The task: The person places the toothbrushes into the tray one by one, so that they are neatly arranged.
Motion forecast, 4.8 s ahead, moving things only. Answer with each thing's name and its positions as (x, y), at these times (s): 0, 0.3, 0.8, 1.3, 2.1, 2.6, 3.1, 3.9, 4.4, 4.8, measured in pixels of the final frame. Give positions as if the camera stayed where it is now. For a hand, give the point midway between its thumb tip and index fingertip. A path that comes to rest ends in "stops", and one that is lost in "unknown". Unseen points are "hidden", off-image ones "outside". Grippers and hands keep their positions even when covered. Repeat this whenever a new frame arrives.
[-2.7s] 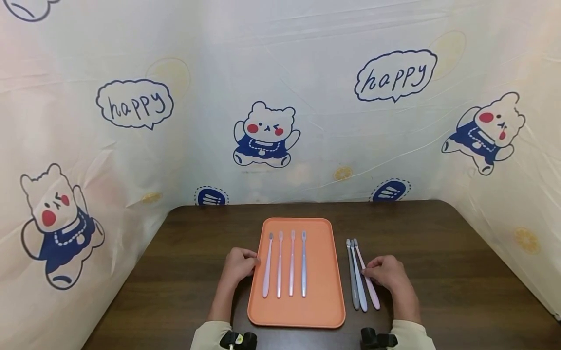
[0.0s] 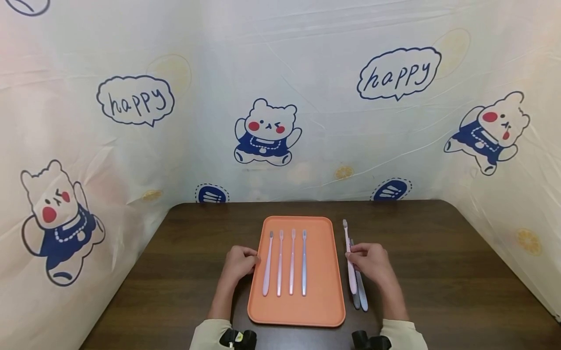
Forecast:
pink toothbrush: (349, 257) (344, 256) (337, 255) (331, 256) (321, 258) (318, 260) (316, 262) stops
right hand: (341, 256) (335, 255) (329, 253) (323, 253) (313, 254) (310, 256) (306, 258) (305, 260) (306, 260) (309, 255)

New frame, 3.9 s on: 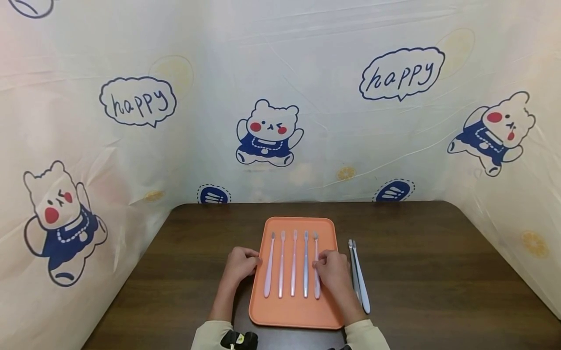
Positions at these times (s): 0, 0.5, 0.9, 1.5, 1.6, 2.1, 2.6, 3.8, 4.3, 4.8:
right hand: (307, 262) (308, 261) (311, 257) (313, 257) (316, 256) (328, 254) (345, 254) (356, 276) (359, 277) (361, 276)

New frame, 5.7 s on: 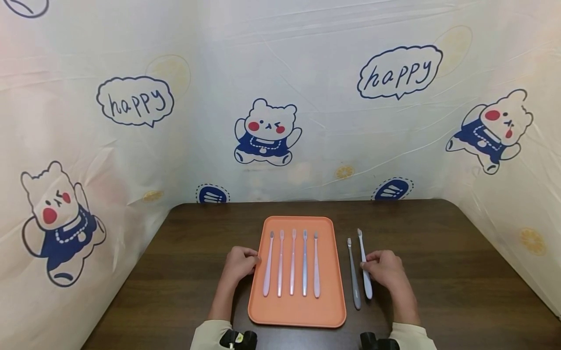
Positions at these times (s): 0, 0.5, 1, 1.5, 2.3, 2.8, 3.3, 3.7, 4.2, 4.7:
light blue toothbrush: (365, 263) (359, 262) (353, 260) (346, 259) (335, 260) (331, 261) (327, 263) stops
right hand: (356, 265) (352, 264) (345, 261) (338, 261) (328, 260) (324, 260) (319, 260) stops

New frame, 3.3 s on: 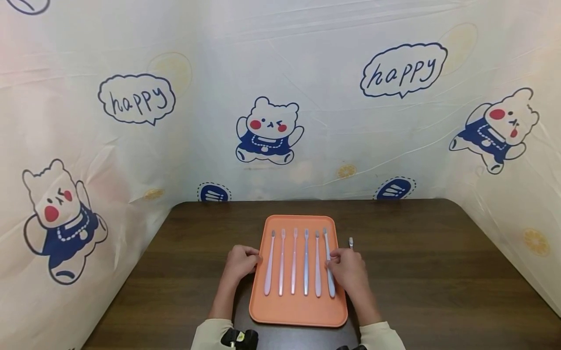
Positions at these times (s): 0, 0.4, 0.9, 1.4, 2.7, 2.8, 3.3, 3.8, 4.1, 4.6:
right hand: (321, 260) (320, 263) (320, 264) (321, 264) (340, 258) (341, 258) (345, 261) (348, 264) stops

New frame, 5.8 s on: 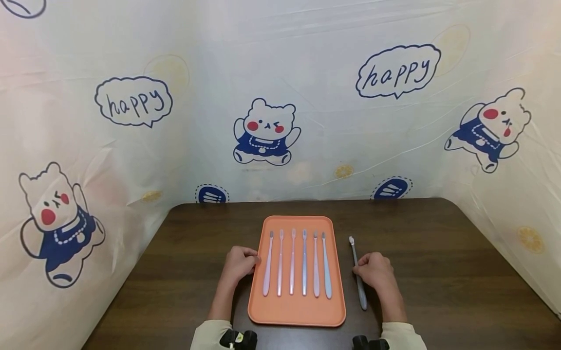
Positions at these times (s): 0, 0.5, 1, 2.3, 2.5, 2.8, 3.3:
gray toothbrush: (358, 273) (357, 270) (355, 264) (342, 261) (341, 261) (338, 262) (338, 265)
right hand: (349, 270) (349, 266) (346, 261) (334, 255) (333, 256) (331, 257) (330, 261)

